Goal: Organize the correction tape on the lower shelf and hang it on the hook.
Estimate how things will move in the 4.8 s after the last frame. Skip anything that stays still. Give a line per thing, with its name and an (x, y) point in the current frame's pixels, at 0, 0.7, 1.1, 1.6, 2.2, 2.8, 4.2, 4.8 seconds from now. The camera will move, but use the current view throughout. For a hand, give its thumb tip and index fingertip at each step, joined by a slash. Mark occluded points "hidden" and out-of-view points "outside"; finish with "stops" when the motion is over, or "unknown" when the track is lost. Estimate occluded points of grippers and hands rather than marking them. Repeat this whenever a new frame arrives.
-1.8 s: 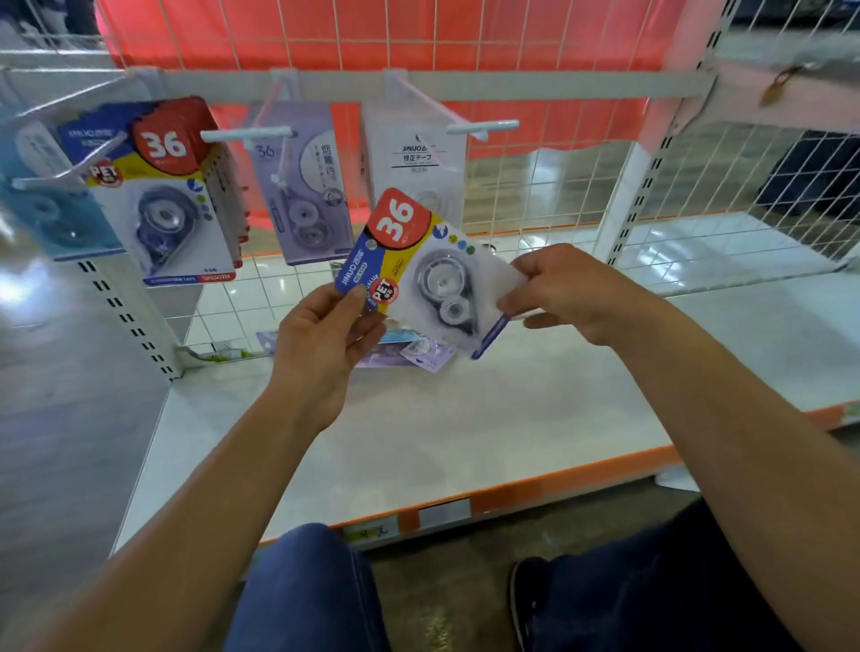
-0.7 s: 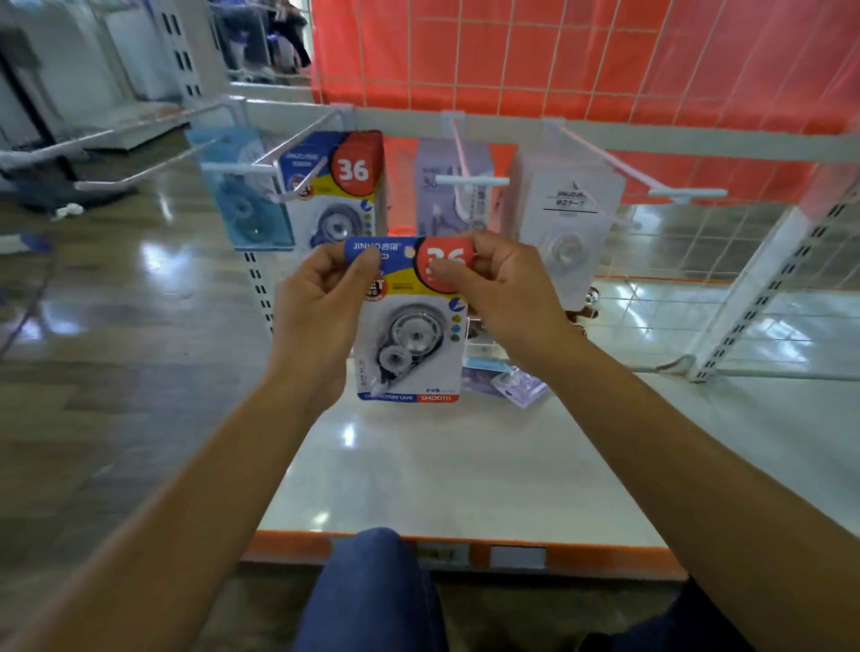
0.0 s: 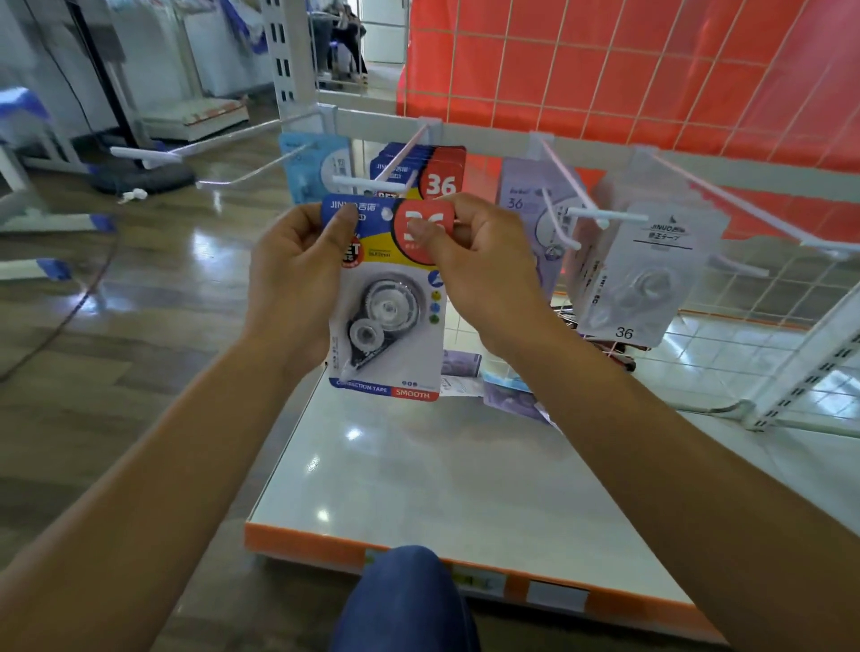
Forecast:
red and blue correction tape pack: (387, 298) (410, 227) (403, 238) stops
purple correction tape pack: (569, 413) (569, 413) (569, 413) (569, 413) (580, 408) (544, 418) (555, 329) (542, 293)
left hand: (350, 208)/(360, 214) (400, 191)/(387, 205) (386, 313)/(384, 321) (547, 441)/(541, 422) (563, 430)/(560, 421) (519, 426)/(519, 420) (550, 247)/(564, 245) (536, 219)/(533, 221)
right hand: (409, 217)/(407, 219) (434, 182)/(452, 178) (474, 349)/(480, 342) (596, 443)/(589, 446) (561, 451)/(559, 424) (560, 435)/(551, 420) (595, 261)/(592, 258) (569, 229)/(568, 234)

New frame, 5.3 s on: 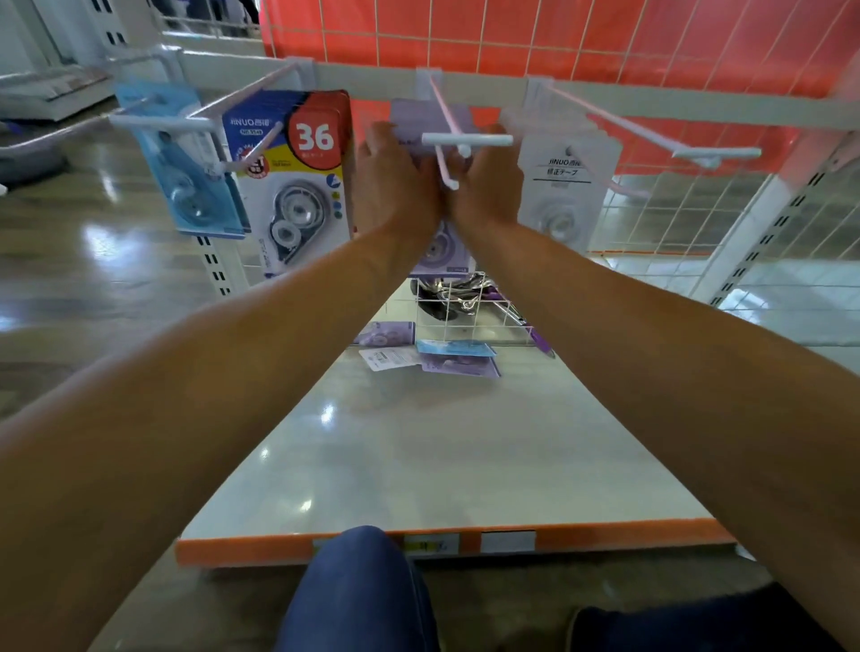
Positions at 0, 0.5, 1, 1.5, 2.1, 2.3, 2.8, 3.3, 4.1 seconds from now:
purple correction tape pack: (441, 222) (432, 175) stops
purple correction tape pack: (460, 364) (460, 364) (460, 364) (479, 366) (473, 445) (484, 460) (467, 397) (415, 345) (445, 272)
left hand: (420, 161)/(407, 148) (434, 325)/(399, 279) (455, 400)/(449, 358) (445, 372)/(456, 355) (438, 425)/(451, 418) (436, 439)/(459, 422) (426, 361)/(427, 318) (374, 280)/(376, 274) (419, 192)/(421, 196)
right hand: (447, 149)/(472, 137) (446, 343)/(475, 298) (494, 405)/(503, 376) (479, 400)/(483, 377) (495, 422)/(499, 413) (497, 435)/(492, 432) (464, 349)/(454, 344) (428, 303)/(420, 294) (468, 208)/(456, 211)

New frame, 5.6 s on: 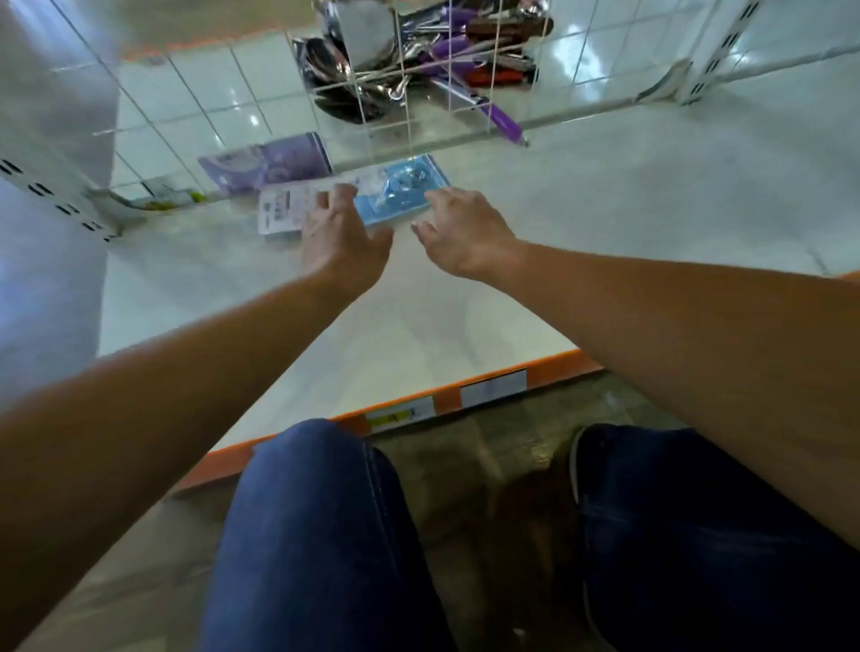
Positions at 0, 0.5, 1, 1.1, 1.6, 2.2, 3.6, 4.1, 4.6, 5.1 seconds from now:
light blue correction tape pack: (392, 190) (395, 183) (443, 283) (431, 293) (383, 254) outside hidden hidden outside outside
left hand: (381, 218)/(349, 185) (406, 232)/(379, 175) (415, 292)/(432, 276) (418, 311)/(431, 291) (382, 288)/(304, 257) outside unknown
right hand: (413, 215)/(428, 201) (414, 224)/(414, 172) (437, 299)/(433, 235) (435, 308)/(431, 254) (399, 237)/(399, 216) outside unknown

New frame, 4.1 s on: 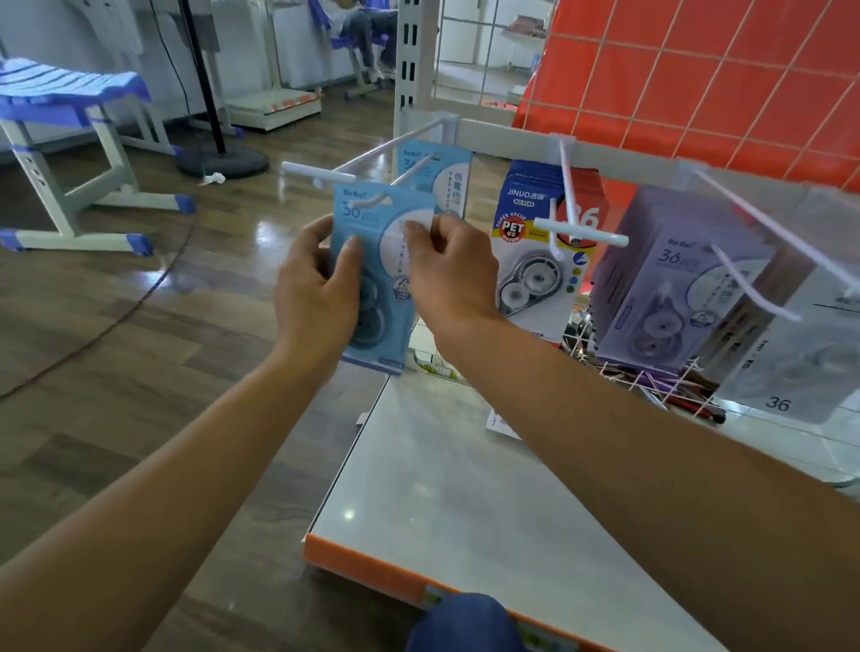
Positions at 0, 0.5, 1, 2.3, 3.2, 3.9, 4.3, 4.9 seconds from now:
light blue correction tape pack: (379, 276) (422, 194) (410, 209) stops
purple correction tape pack with white back: (501, 423) (501, 423) (501, 423) (528, 429) (582, 510) (628, 414) (665, 369) (645, 310)
left hand: (351, 231)/(344, 213) (416, 193)/(405, 180) (462, 367)/(446, 341) (535, 464)/(556, 425) (592, 517)/(553, 484) (648, 450)/(652, 420) (693, 419)/(711, 386) (700, 337)/(674, 351)
right hand: (407, 213)/(404, 240) (415, 210)/(453, 190) (491, 403)/(485, 365) (596, 523)/(599, 486) (624, 525)/(606, 524) (698, 411)/(686, 412) (805, 348)/(756, 387) (727, 276)/(733, 322)

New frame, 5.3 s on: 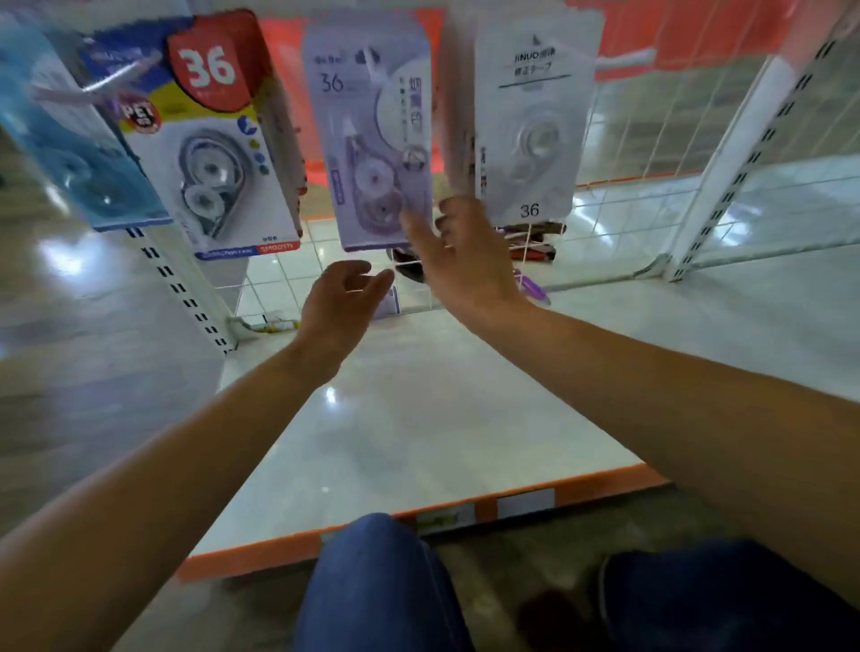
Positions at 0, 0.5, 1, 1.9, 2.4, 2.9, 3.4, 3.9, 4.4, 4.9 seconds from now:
purple correction tape pack: (386, 304) (386, 304) (376, 310) (423, 351) (444, 355) (403, 294) (383, 222) (384, 206) (372, 154) (393, 132)
left hand: (389, 263)/(378, 266) (371, 336)/(373, 305) (377, 326)/(386, 313) (390, 326)/(391, 322) (420, 370)/(349, 292) (386, 249)/(388, 213) (329, 81)/(344, 95) (326, 68)/(332, 50) (318, 37)/(309, 48) (361, 72)/outside
right hand: (399, 204)/(428, 205) (449, 372)/(466, 361) (426, 377)/(439, 350) (447, 389)/(448, 384) (467, 300)/(466, 306) (378, 195)/(390, 176) (363, 96)/(392, 64) (399, 77)/(397, 48) (396, 38)/(417, 48) (436, 139)/(431, 2)

